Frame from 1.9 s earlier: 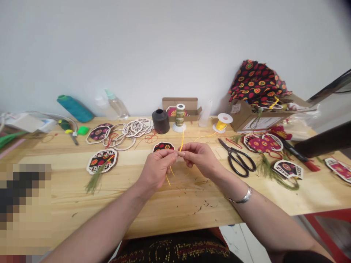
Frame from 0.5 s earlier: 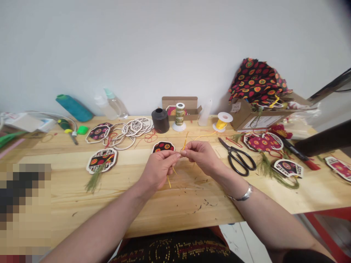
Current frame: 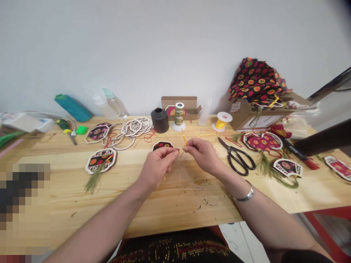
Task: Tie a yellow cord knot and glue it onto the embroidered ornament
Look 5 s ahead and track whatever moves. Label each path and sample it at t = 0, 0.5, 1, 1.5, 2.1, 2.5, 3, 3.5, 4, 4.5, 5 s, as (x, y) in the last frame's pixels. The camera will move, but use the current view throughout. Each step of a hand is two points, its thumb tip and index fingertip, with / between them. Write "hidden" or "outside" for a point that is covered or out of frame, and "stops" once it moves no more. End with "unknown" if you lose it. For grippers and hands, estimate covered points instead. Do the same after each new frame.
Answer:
yellow braided cord: (184, 147) (186, 148) (184, 148) (183, 149) (183, 149) (183, 149) (183, 150) (182, 151) (176, 148) (177, 149) (180, 149)
left hand: (179, 151)/(179, 153) (187, 163)/(184, 167) (182, 158)/(180, 149) (182, 156)/(184, 155) (179, 159)/(185, 156) (180, 157)/(184, 156) (183, 157)/(184, 159) (182, 157)/(184, 158) (177, 149)/(178, 153) (177, 151)/(178, 154) (180, 152)/(181, 153)
right hand: (184, 148)/(187, 152) (182, 147)/(187, 153) (179, 149)/(188, 155) (180, 150)/(186, 156) (181, 150)/(186, 155) (180, 151)/(185, 157) (179, 153)/(186, 158) (178, 154)/(185, 157) (183, 154)/(189, 162) (177, 174)/(174, 177) (180, 147)/(181, 151)

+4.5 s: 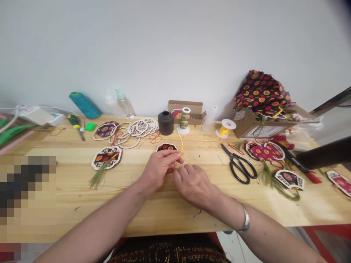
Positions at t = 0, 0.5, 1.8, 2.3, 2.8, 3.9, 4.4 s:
yellow braided cord: (182, 152) (185, 152) (188, 153) stops
left hand: (182, 154)/(182, 157) (185, 155)/(186, 156) (187, 159)/(188, 162) (188, 158)/(186, 161) (189, 164)/(188, 166) (186, 162)/(187, 151) (188, 160)/(188, 161)
right hand: (180, 177)/(177, 180) (186, 150)/(186, 154) (185, 156)/(190, 161) (189, 153)/(192, 159) (188, 153)/(192, 159) (186, 155)/(191, 161) (185, 155)/(190, 161)

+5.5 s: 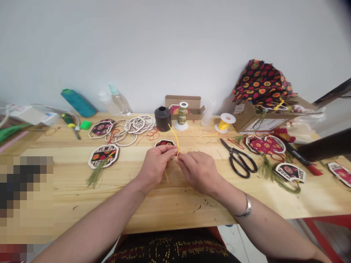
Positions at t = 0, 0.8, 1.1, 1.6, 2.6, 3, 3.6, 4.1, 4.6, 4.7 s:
yellow braided cord: (178, 150) (183, 149) (186, 147) (186, 147) (188, 146) stops
left hand: (180, 149)/(179, 151) (182, 151)/(183, 153) (184, 154)/(185, 154) (185, 154)/(184, 157) (186, 154)/(183, 157) (186, 153)/(182, 156) (183, 150)/(181, 155) (189, 161)/(186, 164) stops
right hand: (180, 161)/(181, 163) (184, 147)/(183, 152) (182, 150)/(186, 153) (183, 149)/(188, 155) (187, 149)/(192, 155) stops

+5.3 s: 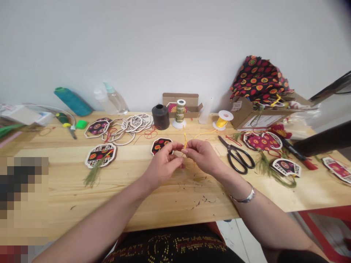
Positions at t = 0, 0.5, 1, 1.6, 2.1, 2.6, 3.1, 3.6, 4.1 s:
yellow braided cord: (185, 147) (185, 147) (182, 148) (175, 149) (177, 146) (185, 145) (188, 144) (184, 145) (185, 146)
left hand: (186, 157)/(184, 148) (184, 156)/(186, 156) (183, 153)/(184, 154) (176, 146)/(178, 149) (177, 147)/(178, 149) (182, 152)/(183, 154) stops
right hand: (183, 150)/(188, 155) (181, 150)/(188, 156) (182, 148)/(184, 153) (179, 161)/(179, 165) (177, 175)/(177, 172) (181, 147)/(185, 151) (183, 145)/(189, 152) (182, 145)/(185, 152) (184, 149)/(187, 154)

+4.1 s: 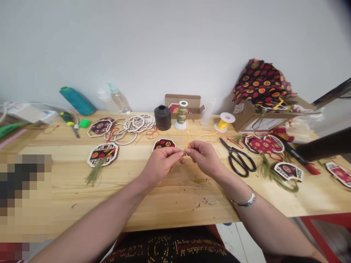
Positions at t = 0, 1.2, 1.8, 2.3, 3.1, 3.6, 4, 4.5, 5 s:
yellow braided cord: (186, 148) (191, 143) (187, 147) (188, 146) (181, 147) (178, 148) (180, 147) (184, 146) (186, 146)
left hand: (184, 153)/(186, 157) (189, 162)/(187, 166) (186, 155)/(187, 153) (186, 154)/(186, 156) (181, 148)/(181, 151) (179, 148)/(180, 152) (181, 148)/(181, 151) (183, 152)/(185, 153) (184, 153)/(184, 157)
right hand: (185, 150)/(188, 155) (188, 144)/(192, 151) (183, 149)/(188, 155) (184, 150)/(188, 155) (185, 148)/(190, 157) (179, 169)/(179, 172) (186, 155)/(185, 160) (182, 149)/(185, 152) (183, 148)/(188, 155)

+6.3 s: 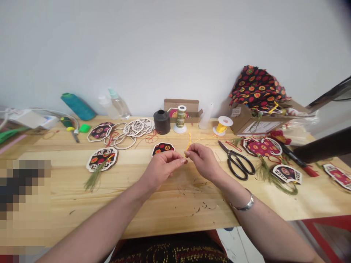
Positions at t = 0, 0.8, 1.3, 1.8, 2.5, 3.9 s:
yellow braided cord: (188, 150) (189, 148) (186, 150) (186, 151) (180, 151) (182, 150)
left hand: (185, 159)/(184, 162) (181, 159)/(181, 162) (183, 161)/(185, 151) (183, 158)/(185, 159) (180, 153)/(181, 156) (182, 156)/(183, 156)

